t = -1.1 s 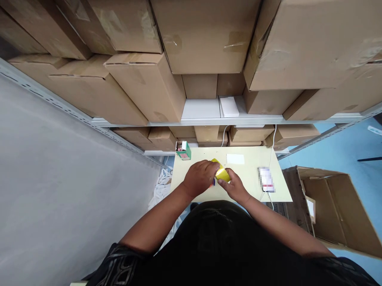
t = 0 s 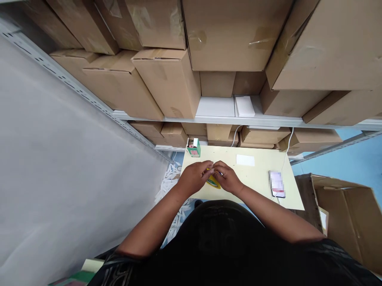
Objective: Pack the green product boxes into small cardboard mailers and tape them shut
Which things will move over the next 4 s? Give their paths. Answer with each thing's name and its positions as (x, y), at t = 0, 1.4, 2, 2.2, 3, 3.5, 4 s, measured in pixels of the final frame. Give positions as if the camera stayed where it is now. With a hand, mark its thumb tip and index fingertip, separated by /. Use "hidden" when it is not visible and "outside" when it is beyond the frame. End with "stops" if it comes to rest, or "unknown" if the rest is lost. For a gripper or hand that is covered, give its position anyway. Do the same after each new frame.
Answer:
yellowish packing tape roll: (214, 180) (202, 180) (216, 178) (219, 178) (221, 172) (217, 174) (219, 164)
blue and orange tape dispenser: hidden hidden (225, 162) (227, 163) (239, 168) (231, 176) (224, 171)
left hand: (210, 171)/(211, 165) (196, 167)/(198, 169) (211, 162)/(213, 167) (215, 160)/(216, 166) (212, 155)/(214, 160) (208, 154)/(211, 159) (209, 149)/(212, 153)

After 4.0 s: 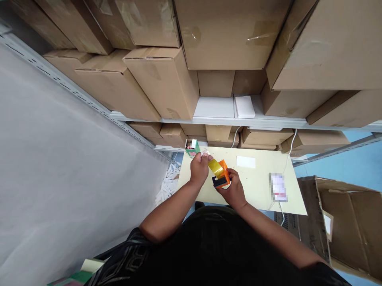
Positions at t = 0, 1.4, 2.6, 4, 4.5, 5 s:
yellowish packing tape roll: (217, 168) (227, 170) (227, 189) hidden (223, 190) (217, 186)
blue and orange tape dispenser: (221, 176) (235, 179) (233, 181) (221, 178) (223, 176) (226, 178)
scrap of tape with white tab: (205, 154) (211, 153) (218, 177) (238, 199) (168, 178) (153, 174)
left hand: (206, 152)/(209, 156) (214, 153)/(217, 158) (226, 175)/(229, 179) (230, 198)/(238, 195) (166, 177)/(168, 176) (153, 175)/(154, 174)
right hand: (217, 184)/(226, 175) (227, 183)/(235, 174) (228, 190)/(231, 173) (225, 187)/(226, 183) (219, 183)/(225, 177) (218, 187)/(224, 172)

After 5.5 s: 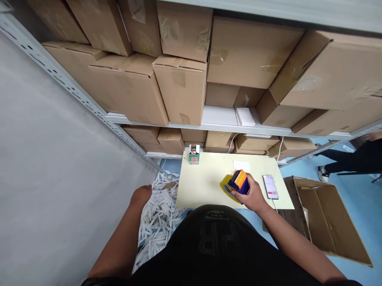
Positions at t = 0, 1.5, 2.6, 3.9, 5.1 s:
yellowish packing tape roll: (230, 188) (248, 193) (247, 192) (252, 190) (252, 190)
blue and orange tape dispenser: (239, 182) (249, 186) (246, 184) (254, 188) (254, 188)
right hand: (233, 191)/(237, 175) (250, 186)/(247, 181) (250, 187)/(250, 184) (252, 176)/(249, 172) outside

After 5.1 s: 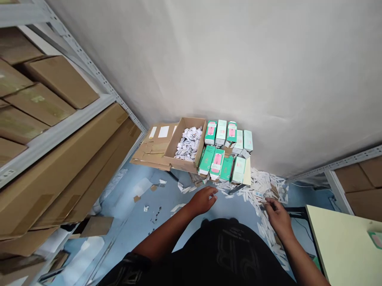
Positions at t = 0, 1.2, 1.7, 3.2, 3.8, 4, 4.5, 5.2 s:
small cardboard mailer with white labels: (158, 141) (153, 135) (148, 133) outside outside outside outside outside
left hand: (215, 198)/(218, 194) (149, 147)/(142, 145) (144, 143)/(145, 142) (309, 184)/(308, 173) outside outside outside outside
right hand: (266, 202)/(265, 200) (179, 148)/(183, 150) (165, 145)/(170, 146) outside outside outside outside outside

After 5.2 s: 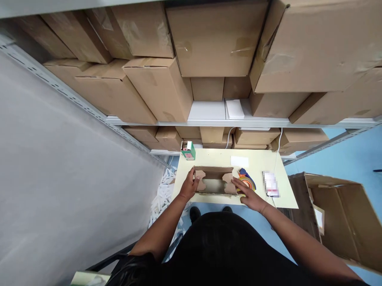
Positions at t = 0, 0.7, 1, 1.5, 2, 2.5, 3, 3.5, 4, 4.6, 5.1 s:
yellowish packing tape roll: (247, 184) (247, 184) (247, 184) (247, 184) (247, 184) (247, 184) (247, 184) (244, 184) (223, 175) (216, 177) hidden
blue and orange tape dispenser: (245, 177) (245, 177) (245, 177) (245, 177) (245, 177) (245, 177) (243, 174) (246, 179) (229, 169) (222, 172) (218, 173)
small cardboard mailer with white labels: (214, 181) (215, 183) (217, 184) (215, 184) (213, 182) (215, 179) (217, 179) (218, 179) (220, 187) stops
left hand: (199, 177)/(195, 167) (197, 168)/(199, 171) (199, 179)/(200, 172) (201, 181)/(201, 172) (200, 175)/(200, 168) (201, 170)/(201, 163) (204, 171)/(208, 166) (210, 171)/(211, 167) (205, 164)/(211, 171) (206, 171)/(207, 174) (197, 170)/(197, 174)
right hand: (239, 196)/(231, 181) (226, 186)/(234, 177) (227, 188)/(233, 176) (226, 191)/(229, 179) (223, 184)/(226, 173) (225, 177)/(228, 166) (237, 178)/(239, 170) (246, 180)/(247, 178) (229, 173)/(225, 160) (221, 176)/(217, 164) (217, 177)/(211, 165)

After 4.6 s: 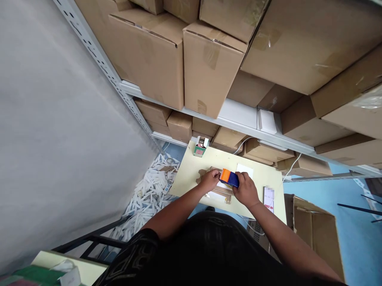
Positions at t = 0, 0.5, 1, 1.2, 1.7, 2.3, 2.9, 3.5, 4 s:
blue and orange tape dispenser: (229, 178) (223, 178) (225, 182) (224, 182) (226, 180) (229, 183) (230, 182) (238, 183) (269, 195)
left hand: (220, 175)/(221, 179) (211, 172)/(211, 177) (203, 176)/(204, 180) (208, 177)/(210, 177) (217, 199)/(221, 174) (219, 195)/(223, 173) (222, 191)/(225, 174) (222, 186)/(226, 174) (223, 186)/(227, 174)
right hand: (236, 185)/(234, 172) (231, 185)/(227, 171) (235, 189)/(230, 175) (235, 190)/(229, 174) (233, 189)/(233, 176) (237, 190)/(235, 181) (235, 190)/(235, 180) (244, 193)/(242, 182) (273, 203)/(271, 194)

